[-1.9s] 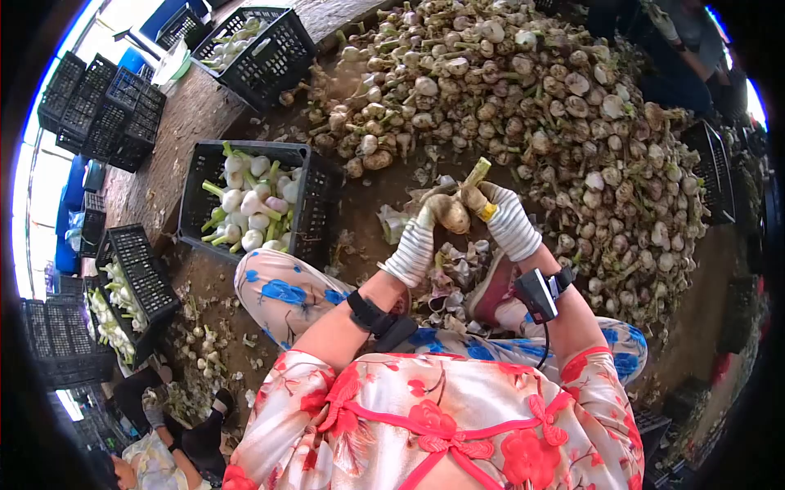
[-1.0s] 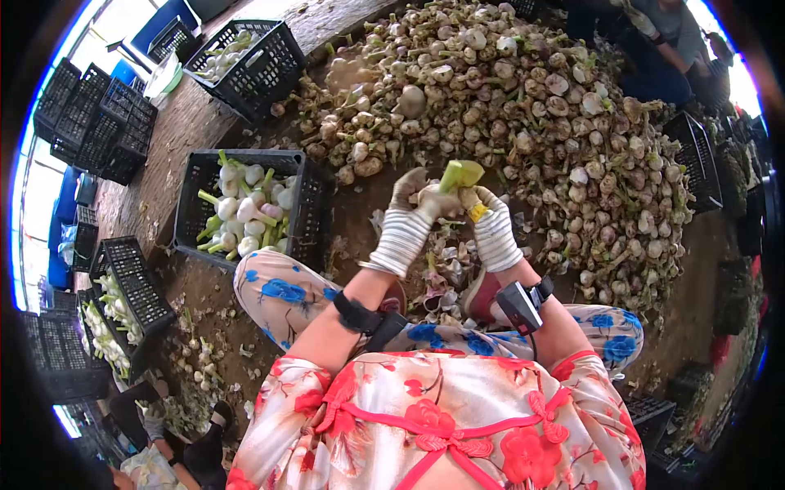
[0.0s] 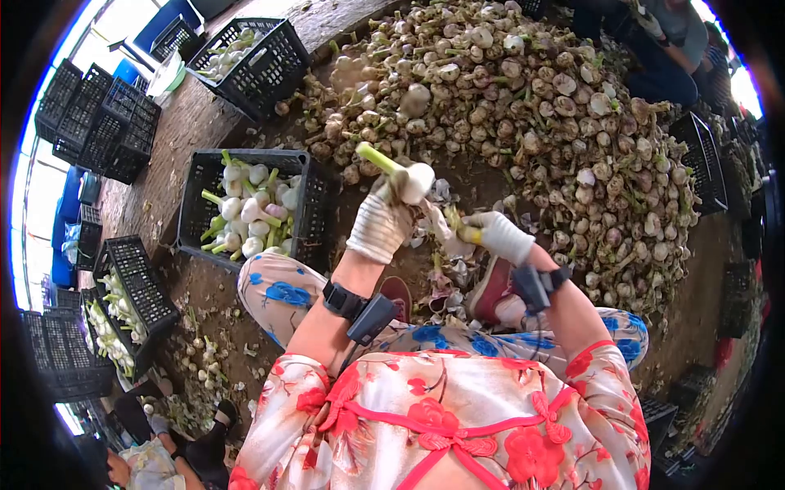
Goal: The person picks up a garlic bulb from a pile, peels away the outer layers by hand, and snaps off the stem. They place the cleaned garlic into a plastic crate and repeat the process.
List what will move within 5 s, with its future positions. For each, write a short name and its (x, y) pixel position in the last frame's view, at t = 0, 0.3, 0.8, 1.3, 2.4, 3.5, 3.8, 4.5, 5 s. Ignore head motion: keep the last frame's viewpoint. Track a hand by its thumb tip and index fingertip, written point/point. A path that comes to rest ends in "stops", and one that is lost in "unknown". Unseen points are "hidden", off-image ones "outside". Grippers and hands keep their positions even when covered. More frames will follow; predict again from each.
white garlic bulb with green stem: (413, 181) (399, 174) hidden hidden hidden hidden hidden hidden hidden
pinkish garlic bulb: hidden hidden hidden (522, 143) (442, 196) (450, 209) (419, 189) (434, 193) (410, 182)
left hand: (395, 173)/(410, 166) (377, 167)/(398, 170) (364, 171)/(366, 173) (424, 192)/(429, 190) (459, 207)/(437, 174) (439, 219)/(449, 193) (413, 179)/(409, 170) (422, 192)/(420, 173) (380, 178)/(413, 176)
right hand: (461, 234)/(466, 236) (508, 207)/(496, 209) (515, 180)/(518, 174) (522, 140)/(528, 134) (468, 190)/(464, 189) (487, 184)/(479, 181) (467, 203)/(460, 201) (456, 186)/(467, 177) (452, 237)/(451, 223)

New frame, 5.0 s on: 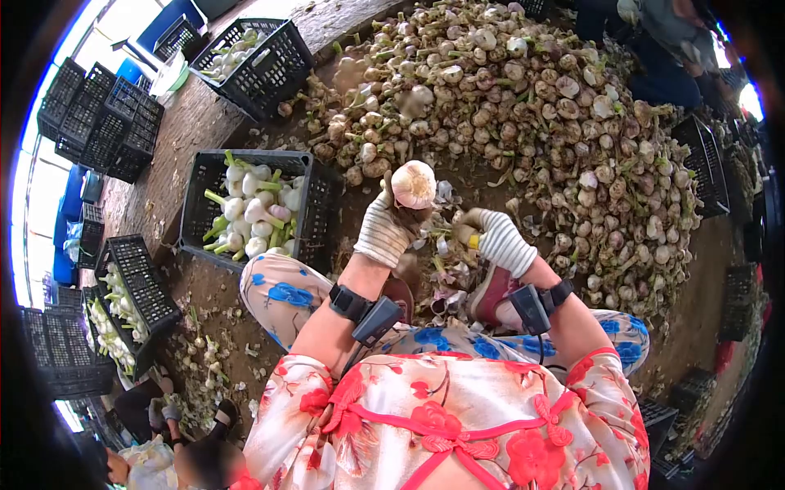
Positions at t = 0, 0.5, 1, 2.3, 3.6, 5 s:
pinkish garlic bulb: (413, 185) (427, 190) (453, 200) hidden hidden hidden
left hand: (383, 180)/(416, 178) (399, 180)/(422, 177) (433, 184)/(443, 186) (408, 172)/(413, 181) (468, 220)/(448, 187) (445, 204)/(448, 188)
right hand: (455, 240)/(454, 226) (493, 192)/(479, 187) (498, 182)/(495, 180) (449, 214)/(466, 212) (471, 207)/(466, 200) (474, 203)/(468, 199)

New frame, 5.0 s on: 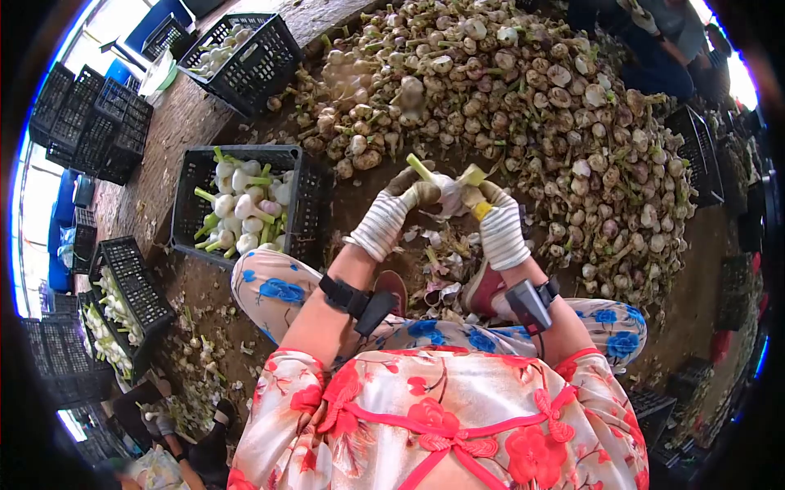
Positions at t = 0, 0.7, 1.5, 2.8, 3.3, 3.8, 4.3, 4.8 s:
white garlic bulb with green stem: (444, 194) (430, 197) (414, 197) hidden hidden hidden hidden hidden
small garlic bulb with green stem: hidden hidden hidden (510, 194) (463, 176) (468, 193) (483, 206) (463, 214)
left hand: (436, 193)/(440, 177) (425, 185)/(434, 180) (402, 171)/(416, 169) (395, 180)/(393, 158) (441, 184)/(434, 167) (472, 202)/(467, 182) (478, 209)/(487, 202) (471, 209)/(481, 181)
right hand: (466, 191)/(460, 187) (457, 181)/(452, 182) (452, 209)/(462, 204) (512, 202)/(519, 193) (471, 162)/(457, 170) (477, 189)/(474, 189) (495, 202)/(486, 210) (483, 203)/(475, 203)

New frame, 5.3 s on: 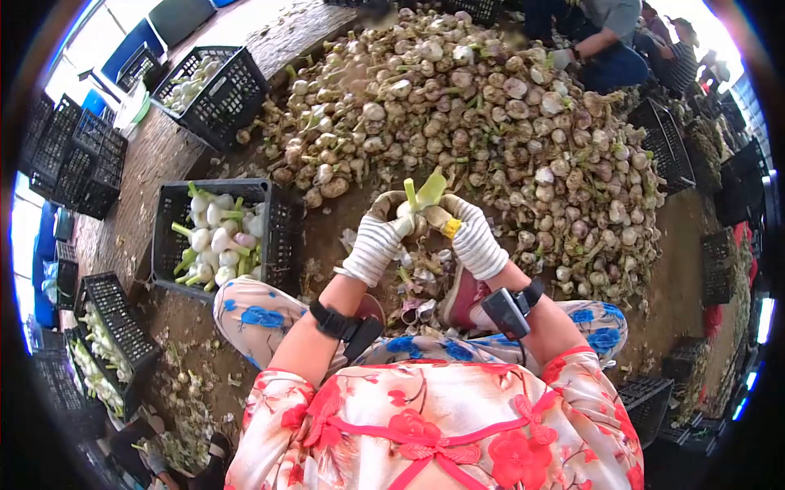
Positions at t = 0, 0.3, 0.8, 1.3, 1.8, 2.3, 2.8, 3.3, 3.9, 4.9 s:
small garlic bulb with green stem: (412, 217) (420, 226) (390, 207) (391, 190) (404, 213) (397, 211) (381, 204) (386, 217) stops
left hand: (417, 216)/(410, 199) (422, 231)/(429, 209) (390, 200)/(386, 188) (385, 187)/(386, 174) (392, 201)/(395, 187) (383, 193)/(391, 186) (366, 188)/(384, 189) (373, 194)/(392, 196) (369, 199)/(384, 205) (361, 193)/(381, 203)
right hand: (430, 210)/(424, 209) (444, 194)/(441, 197) (447, 200)/(447, 201) (432, 232)/(444, 221) (422, 203)/(423, 210) (421, 213)/(417, 218) (424, 230)/(427, 233) (401, 218)/(404, 203) (395, 237)/(393, 228) (398, 219)/(389, 217)

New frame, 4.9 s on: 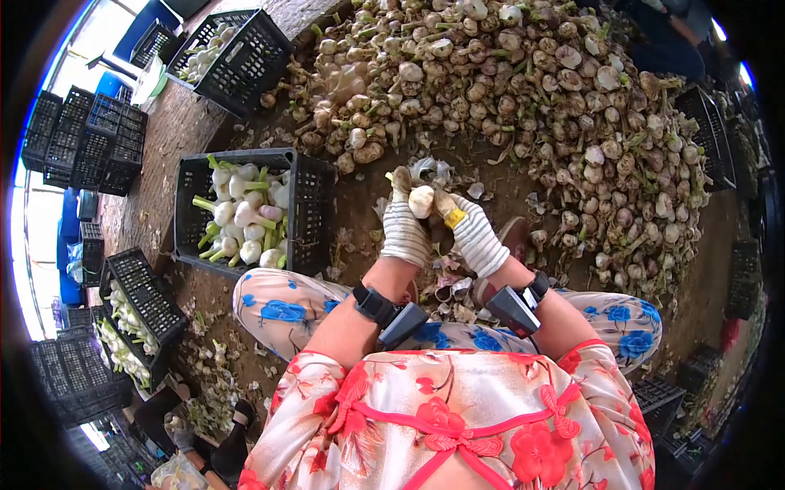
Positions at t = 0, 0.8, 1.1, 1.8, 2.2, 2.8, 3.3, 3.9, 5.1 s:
small garlic bulb with green stem: (421, 201) (421, 208) (247, 61) hidden hidden hidden hidden hidden hidden
small garlic bulb with thin stem: hidden hidden hidden (570, 183) (474, 180) (462, 212) (446, 201) (453, 199) (419, 187)
left hand: (398, 169)/(421, 181) (391, 185)/(417, 192) (257, 100)/(280, 85) (438, 172)/(434, 166) (469, 183)/(469, 162) (446, 187)/(466, 191) (444, 193)/(451, 181) (454, 201)/(443, 175) (417, 174)/(424, 162)
right hand: (439, 199)/(429, 195) (443, 222)/(441, 217) (487, 218)/(488, 216) (569, 184)/(576, 180) (505, 160)/(493, 160) (480, 198)/(471, 202) (470, 191)/(468, 184) (473, 193)/(470, 184) (457, 185)/(461, 170)

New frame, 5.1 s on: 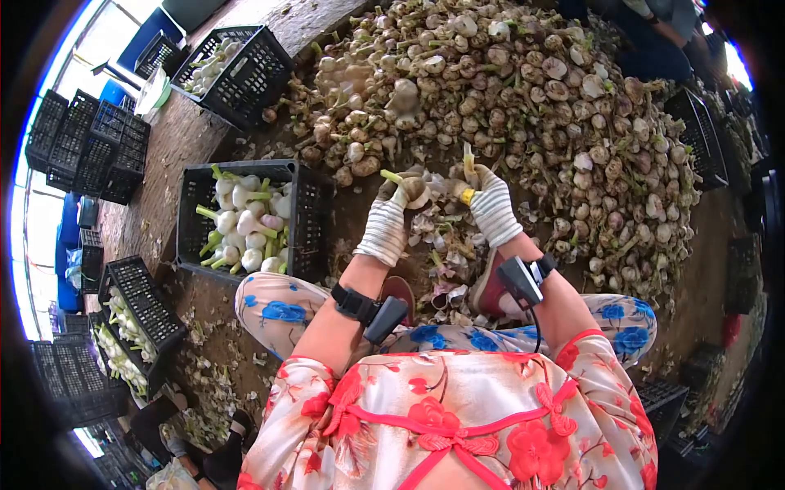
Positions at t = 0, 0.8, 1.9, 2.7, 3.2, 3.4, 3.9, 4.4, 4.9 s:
garlic bulb with thick stem: hidden hidden hidden (522, 189) (458, 218) (452, 227) (446, 211) (433, 193) (438, 194)
left hand: (411, 180)/(418, 170) (374, 168)/(399, 165) (371, 180)/(374, 181) (471, 204)/(462, 180) (433, 190)/(452, 186) (431, 190)/(465, 195) (435, 203)/(450, 191) (435, 198)/(425, 171) (436, 199)/(436, 171)
right hand: (448, 190)/(453, 177) (441, 189)/(444, 184) (517, 137)/(521, 150) (532, 179)/(517, 187) (471, 199)/(461, 198) (471, 212)/(463, 208) (466, 198)/(463, 195) (467, 197)/(461, 191) (464, 198)/(466, 182)

